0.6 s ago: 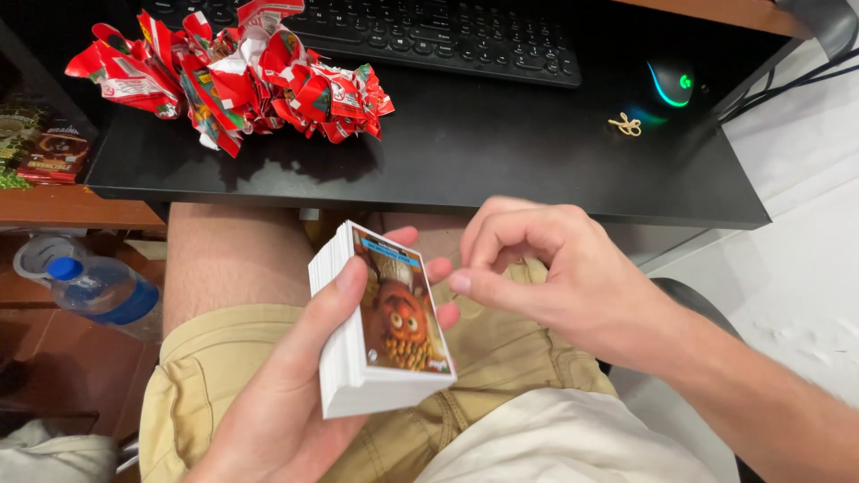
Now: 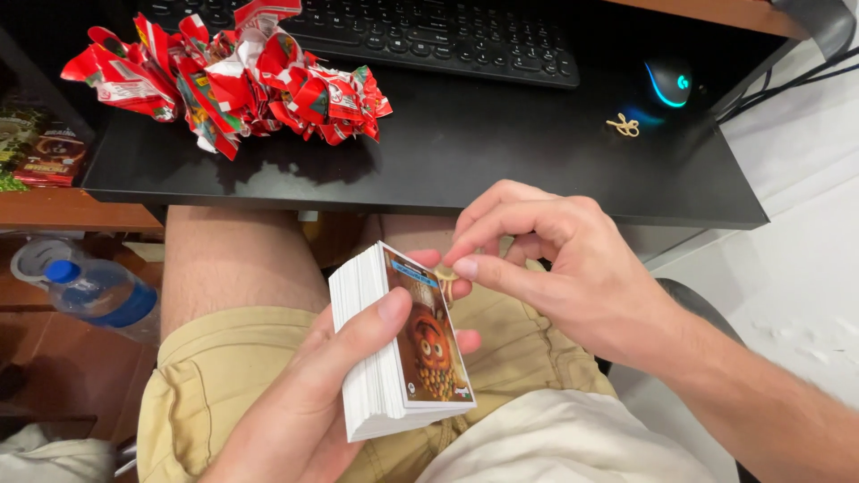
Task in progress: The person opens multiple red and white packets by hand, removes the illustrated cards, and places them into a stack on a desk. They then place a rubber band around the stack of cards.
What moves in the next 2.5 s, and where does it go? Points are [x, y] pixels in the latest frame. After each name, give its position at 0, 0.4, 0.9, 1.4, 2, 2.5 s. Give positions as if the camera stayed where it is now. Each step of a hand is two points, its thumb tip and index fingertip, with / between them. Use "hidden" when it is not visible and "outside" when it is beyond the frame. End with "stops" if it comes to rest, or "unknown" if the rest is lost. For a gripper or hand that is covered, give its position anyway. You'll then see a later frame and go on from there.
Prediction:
stack of illustrated cards: [401, 341] [396, 343] [399, 340] [382, 345] [364, 333] [373, 317]
thin tan rubber band: [446, 279] [462, 277] [476, 262] hidden hidden [495, 382]
twisted tan rubber band: [623, 125] [623, 125] [623, 125] [623, 125] [623, 125] [606, 138]
left hand: [396, 293]/[435, 258] [405, 287]/[441, 251] [409, 275]/[442, 241] [390, 298]/[421, 263] [353, 267]/[399, 238] [350, 244]/[410, 216]
right hand: [457, 259]/[447, 269] [472, 247]/[458, 236] [478, 239]/[452, 199] [505, 236]/[454, 172] [505, 302]/[490, 293] [612, 146]/[614, 142]

